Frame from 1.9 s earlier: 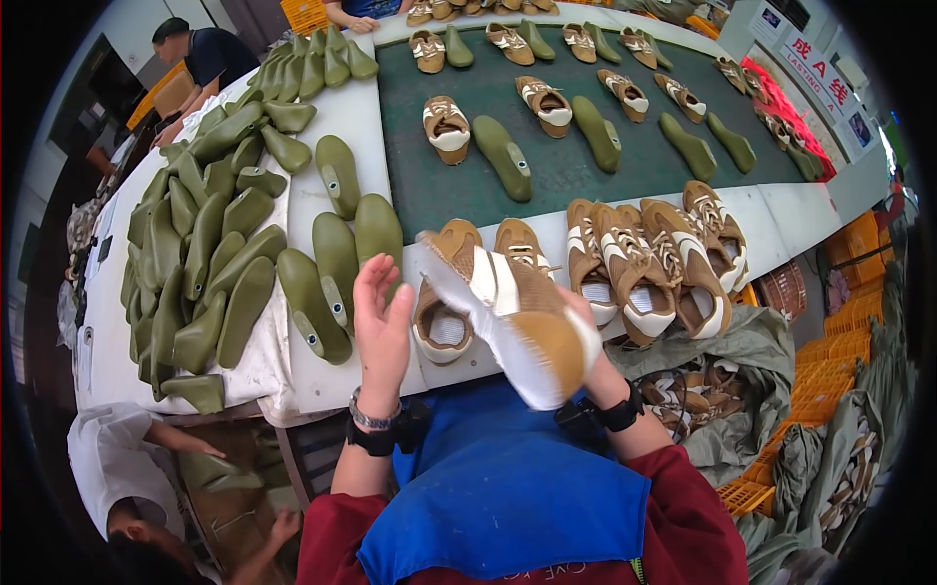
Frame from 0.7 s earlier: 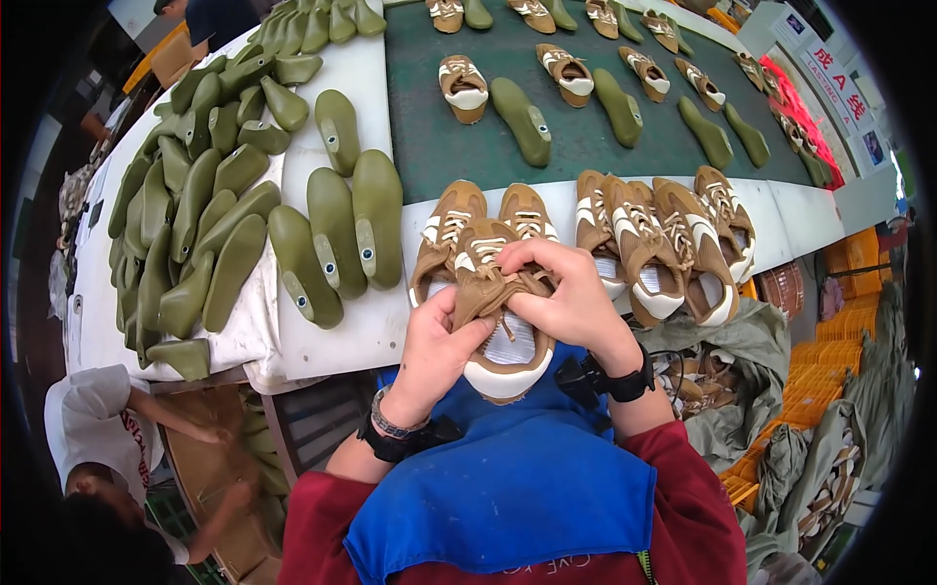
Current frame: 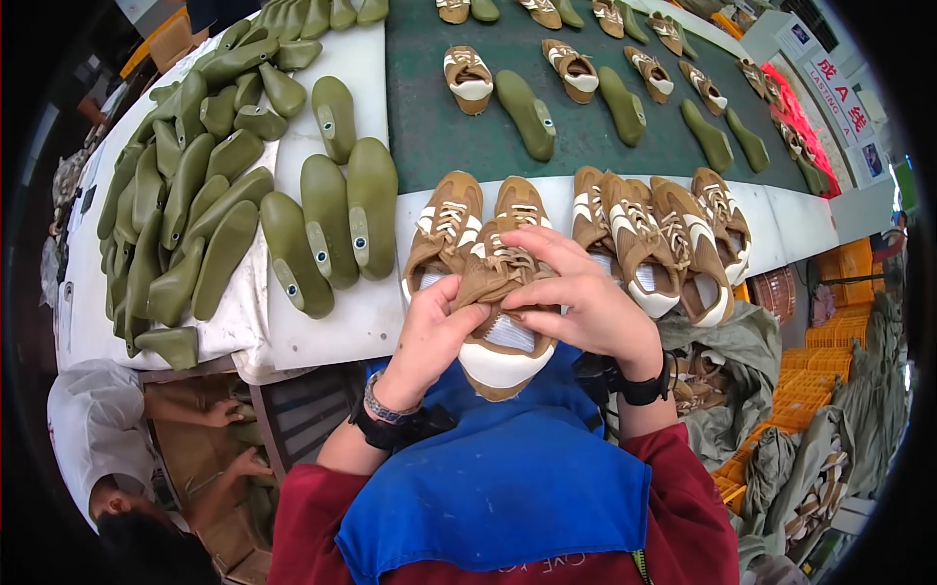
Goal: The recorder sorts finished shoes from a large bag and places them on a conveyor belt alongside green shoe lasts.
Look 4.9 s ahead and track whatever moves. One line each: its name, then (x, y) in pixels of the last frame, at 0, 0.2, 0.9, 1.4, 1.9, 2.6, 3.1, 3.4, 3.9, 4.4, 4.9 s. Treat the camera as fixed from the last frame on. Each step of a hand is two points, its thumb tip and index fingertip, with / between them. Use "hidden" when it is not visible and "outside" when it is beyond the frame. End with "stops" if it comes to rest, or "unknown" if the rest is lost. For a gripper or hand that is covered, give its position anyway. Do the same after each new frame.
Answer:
brown and white sneaker: (505, 310) (506, 309) (512, 308) (513, 306) (512, 301) (513, 294) (506, 275) (489, 275) (472, 262) (486, 262) (561, 248)
left hand: (486, 308)/(497, 285) (486, 310)/(496, 283) (493, 314)/(501, 292) (496, 314)/(502, 291) (501, 307)/(494, 274) (489, 303)/(495, 275) (488, 306)/(486, 266) (445, 251)/(488, 244) (452, 262)/(484, 244) (461, 260)/(495, 253) (399, 270)/(380, 228)
right hand: (527, 318)/(515, 304) (527, 324)/(518, 304) (532, 329)/(534, 319) (531, 317)/(522, 307) (530, 306)/(513, 298) (530, 288)/(520, 281) (534, 285)/(509, 242) (527, 279)/(511, 233) (501, 259)/(492, 218) (513, 269)/(498, 227) (582, 244)/(568, 209)

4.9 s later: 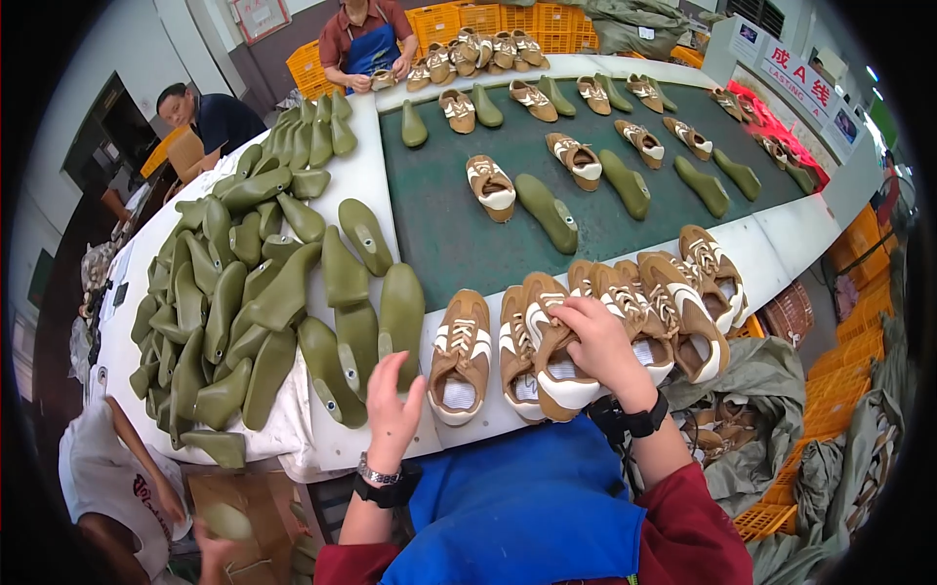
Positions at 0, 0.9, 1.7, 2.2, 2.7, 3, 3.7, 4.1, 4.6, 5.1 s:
brown and white sneaker: (556, 345) (553, 347) (553, 333) (558, 328) (555, 328) (551, 335) (529, 320) (482, 256) (430, 200) (446, 198)
green shoe last: (365, 235) (365, 235) (435, 204) (454, 215) (464, 211) (463, 216) (487, 211) stops
left hand: (422, 382)/(403, 349) (414, 373)/(393, 326) (465, 234)/(438, 203) (442, 209)/(423, 203) (489, 217)/(471, 207) (476, 245)/(468, 229) (531, 413)/(536, 367) (463, 329)/(458, 303) (441, 248)/(430, 226) (421, 505)/(419, 503)
right hand: (575, 337)/(556, 311) (562, 353)/(548, 321) (556, 364)/(545, 331) (558, 361)/(546, 327) (558, 360)/(546, 326) (557, 358)/(545, 326) (537, 327)/(523, 299) (520, 321)/(523, 282) (526, 377)/(523, 357) (598, 485)/(594, 473)

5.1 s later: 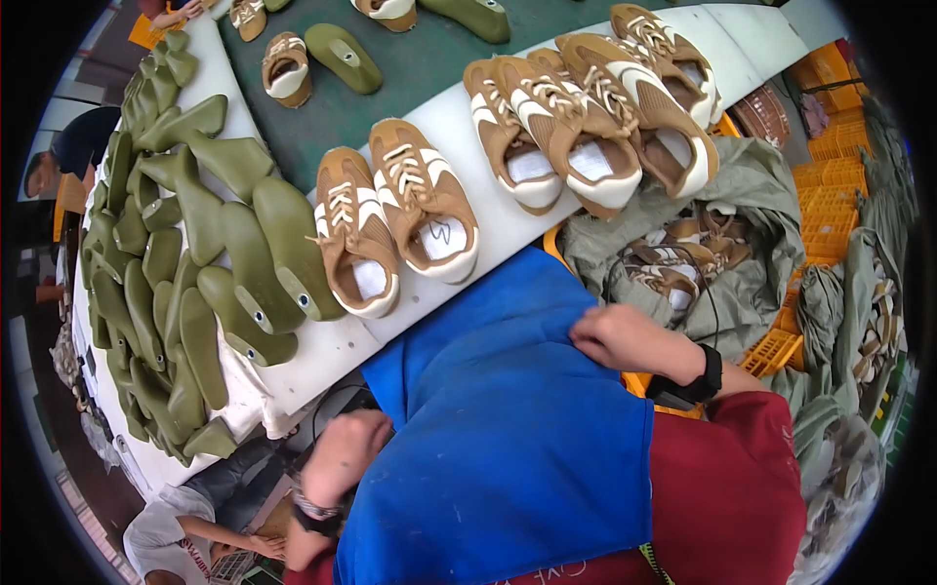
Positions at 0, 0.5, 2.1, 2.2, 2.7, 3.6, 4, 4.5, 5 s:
left hand: (386, 430)/(383, 427) (413, 445)/(406, 446) (454, 413)/(437, 413) (454, 416)/(437, 415) (267, 355)/(239, 343) (259, 327)/(253, 320) (260, 328)/(249, 320) (266, 321)/(256, 315) (268, 302)/(255, 297)
right hand: (580, 347)/(571, 333) (618, 391)/(616, 386) (633, 385)/(637, 377) (633, 382)/(637, 374) (453, 275)/(445, 268) (495, 230)/(488, 220) (484, 230)/(479, 225) (497, 225)/(491, 217) (488, 201)/(491, 189)

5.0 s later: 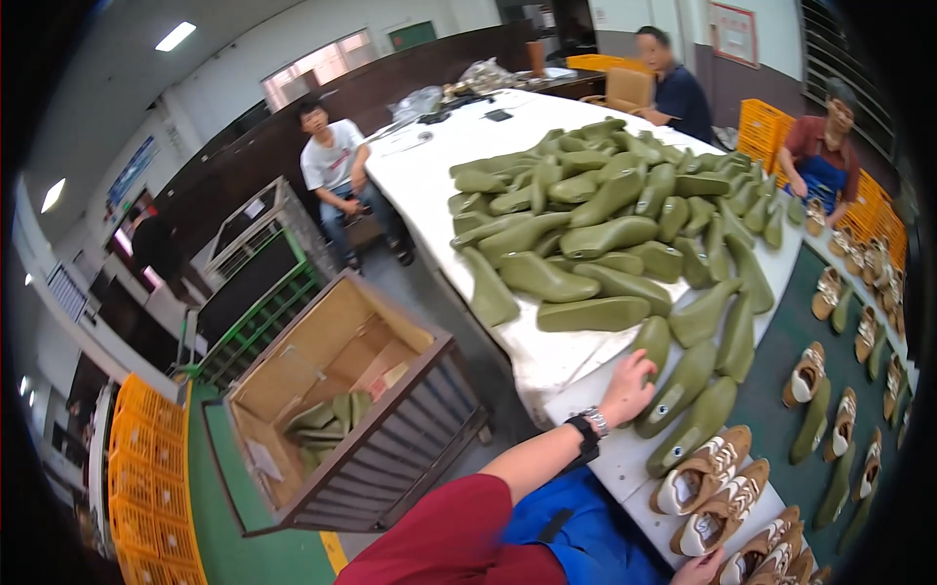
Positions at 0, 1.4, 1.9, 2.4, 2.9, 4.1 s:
green shoe last: (736, 339) (727, 324) (757, 345) (744, 370) (766, 386) (766, 386)
left hand: (647, 385)/(651, 372) (737, 369)/(738, 321) (768, 327)/(760, 327) (739, 378)/(752, 355) (751, 414)/(771, 393) (656, 508)/(694, 501)
right hand: (713, 545)/(718, 544) (685, 549)/(690, 547) (683, 548)/(689, 547) (683, 548)/(688, 547) (686, 542)/(692, 543) outside

